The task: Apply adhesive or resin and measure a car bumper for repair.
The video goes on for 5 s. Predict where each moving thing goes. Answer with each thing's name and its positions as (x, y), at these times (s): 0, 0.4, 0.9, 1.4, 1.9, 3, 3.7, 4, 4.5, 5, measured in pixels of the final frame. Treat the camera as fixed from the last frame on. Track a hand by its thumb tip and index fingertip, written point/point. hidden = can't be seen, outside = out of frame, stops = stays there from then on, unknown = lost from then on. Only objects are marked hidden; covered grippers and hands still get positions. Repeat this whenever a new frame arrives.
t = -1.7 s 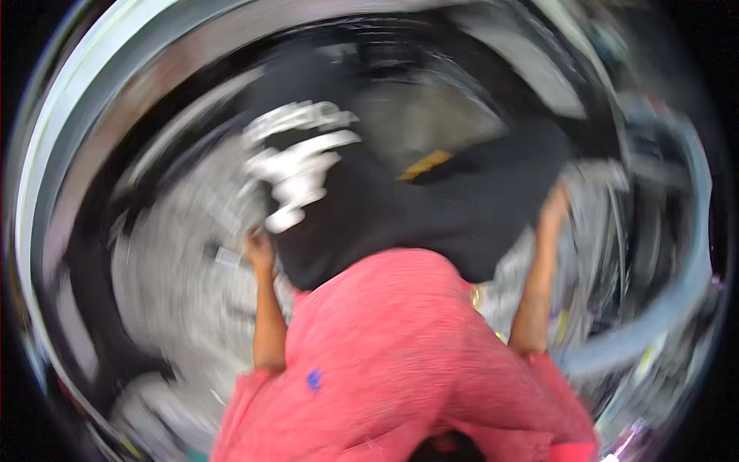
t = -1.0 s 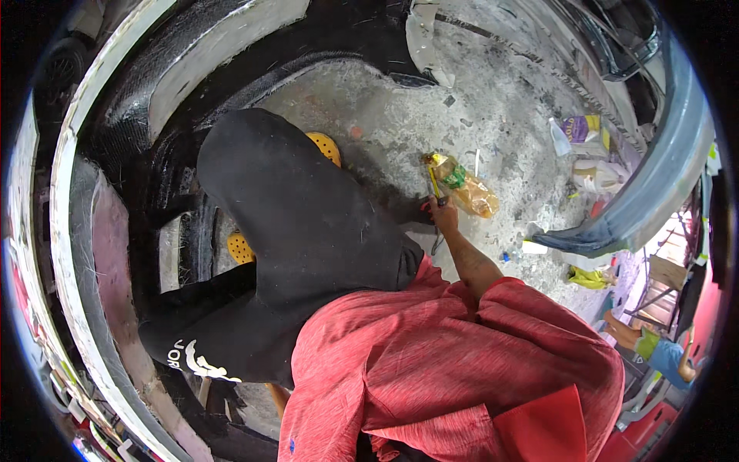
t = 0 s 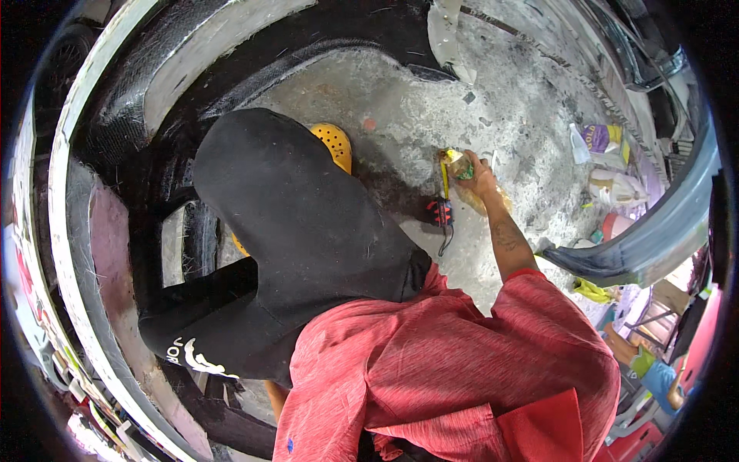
plastic bottle of amber adhesive with green label: (473, 182) (472, 178) (473, 159) (473, 155) (472, 143) (475, 142) (477, 156) (460, 151) (452, 134) (461, 116)
left hand: (222, 348)/(212, 338) (219, 360)/(209, 349) (225, 368)/(214, 357) (226, 371)/(216, 360) (228, 377)/(218, 366) (390, 133)/(397, 119) (417, 140)/(426, 138) (415, 118)/(430, 111) (396, 123)/(419, 99) (388, 114)/(423, 79)
right hand: (459, 184)/(467, 150) (460, 183)/(462, 146) (462, 169)/(456, 130) (466, 164)/(459, 128) (464, 150)/(465, 122) (465, 150)/(457, 116) (466, 159)/(459, 125) (448, 162)/(440, 125) (447, 154)/(441, 107) (459, 135)/(454, 90)

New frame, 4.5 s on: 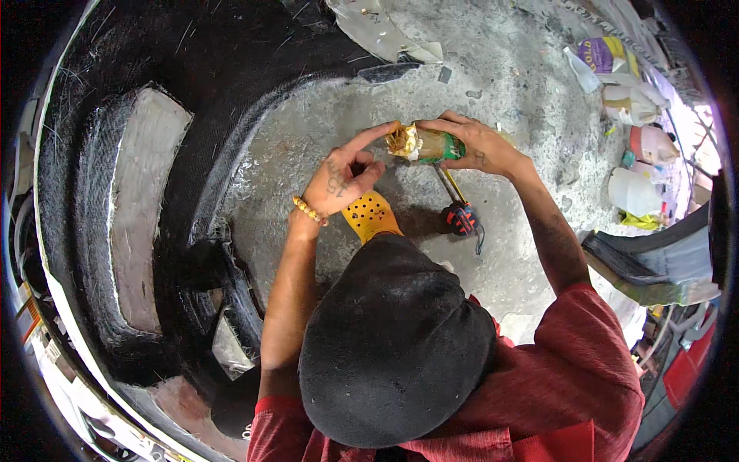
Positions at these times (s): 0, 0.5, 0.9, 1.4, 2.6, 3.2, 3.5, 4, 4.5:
plastic bottle of amber adhesive with green label: (445, 144) (446, 124) (452, 91) (458, 86) (481, 122) (486, 126) (486, 126) (486, 126) hidden
blue and orange tape measure: (461, 218) (461, 218) (461, 218) (461, 218) (461, 218) (461, 218) (469, 233) (531, 374) (199, 451)
left hand: (379, 171)/(392, 129) (366, 161)/(384, 107) (382, 170)/(378, 127) (334, 164)/(336, 120) (324, 222)/(321, 205) (295, 219)/(295, 201) (329, 204)/(327, 186) (291, 273)/(281, 252) (303, 252)/(293, 246)
right hand: (448, 167)/(420, 121) (452, 145)/(425, 99) (454, 117)/(430, 64) (462, 105)/(445, 64) (474, 131)/(473, 94) (467, 186)/(479, 172) (489, 190)/(490, 189) (561, 57)/(527, 76) (150, 319)/(175, 312)

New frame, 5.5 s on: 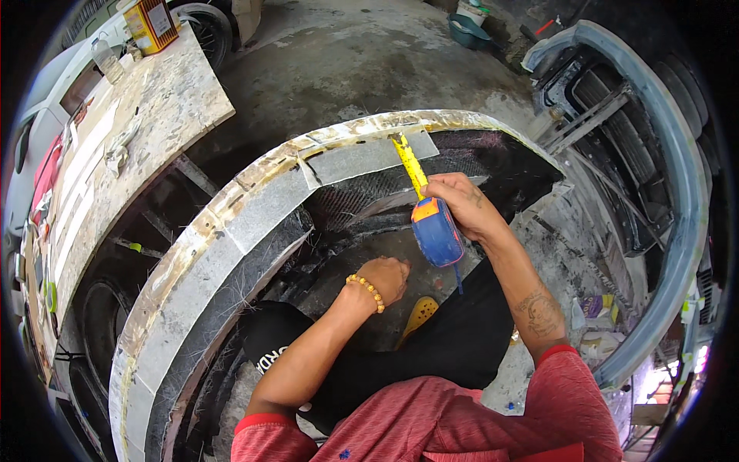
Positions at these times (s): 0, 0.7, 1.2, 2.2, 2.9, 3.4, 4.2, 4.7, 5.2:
blue and orange tape measure: (436, 231) (439, 221) (438, 224) (407, 249) (420, 257) (557, 329) hidden hidden (449, 389)
left hand: (403, 285)/(397, 272) (400, 283)/(400, 267) (400, 283)/(401, 267) (418, 273)/(420, 263) (427, 270)/(425, 264) (382, 274)/(382, 257) (390, 117)/(418, 118) (375, 117)/(412, 123) (375, 111)/(416, 117)
right hand: (423, 187)/(422, 202) (427, 182)/(425, 199) (426, 183)/(424, 200) (387, 206)/(394, 220) (408, 203)/(404, 219) (572, 301)/(562, 305) (446, 352)/(446, 356) (442, 375)/(438, 383) (451, 385)/(457, 380)

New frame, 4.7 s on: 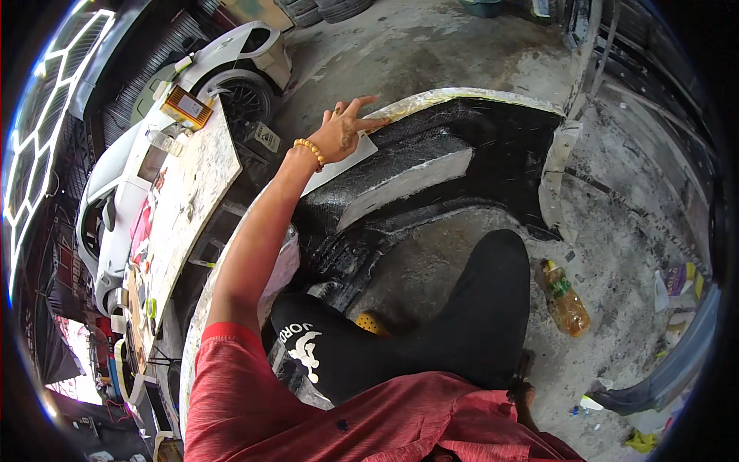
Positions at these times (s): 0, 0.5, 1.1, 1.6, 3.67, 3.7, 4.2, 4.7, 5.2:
left hand: (349, 132)/(387, 124) (345, 127)/(386, 117) (376, 127)/(403, 105) (400, 131)/(403, 114) (428, 273)/(424, 236) (404, 293)/(401, 258) (330, 151)/(337, 125) (348, 144)/(356, 122) (350, 147)/(362, 123)
right hand: (513, 382)/(509, 391) (526, 393)/(535, 387) (529, 398)/(535, 395) (524, 400)/(531, 409) (579, 246)/(579, 245) (573, 218)/(571, 218) (383, 130)/(370, 132) (386, 132)/(376, 132) (391, 130)/(377, 135)

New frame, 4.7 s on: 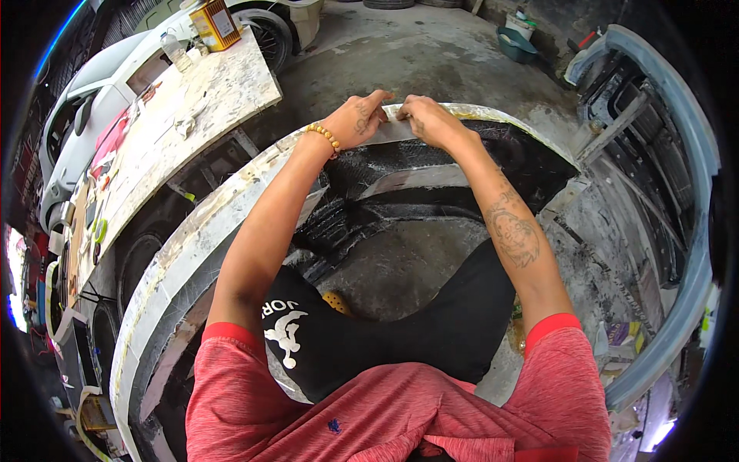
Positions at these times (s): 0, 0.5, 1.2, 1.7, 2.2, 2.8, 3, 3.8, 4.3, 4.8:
left hand: (374, 115)/(391, 97) (376, 118)/(398, 100) (354, 121)/(379, 105) (340, 125)/(364, 110) (340, 130)/(360, 116) (344, 134)/(364, 115) (345, 136)/(366, 114) (347, 128)/(368, 112) (349, 122)/(367, 107) (336, 123)/(357, 105)
right hand: (413, 118)/(402, 114) (418, 118)/(400, 117) (425, 122)/(390, 121) (429, 122)/(395, 123) (426, 122)/(391, 125) (428, 123)/(395, 126) (435, 126)/(396, 128) (433, 121)/(420, 118) (434, 118)/(415, 118) (422, 109)/(417, 98)

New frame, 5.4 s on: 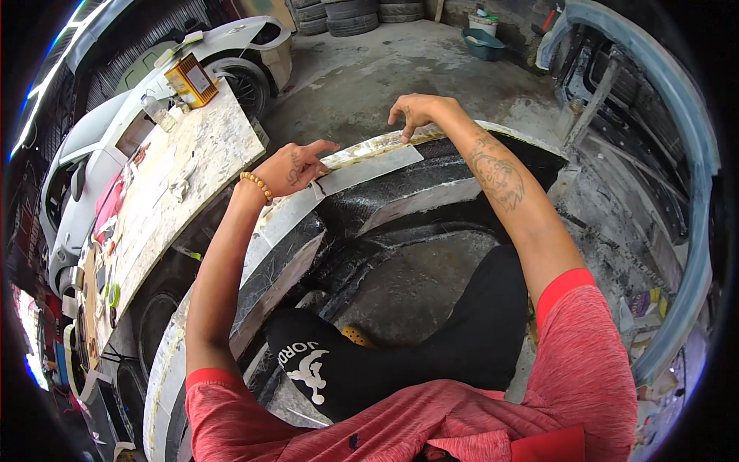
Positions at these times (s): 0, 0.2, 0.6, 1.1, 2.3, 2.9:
left hand: (316, 169)/(335, 146) (314, 168)/(334, 146) (321, 164)/(336, 145) (323, 162)/(340, 140) (338, 156)/(355, 133) (336, 159)/(355, 136)
right hand: (406, 143)/(392, 122) (406, 143)/(392, 122) (406, 130)/(411, 132) (413, 137)/(403, 156) (411, 135)/(415, 146) (426, 151)/(431, 173)

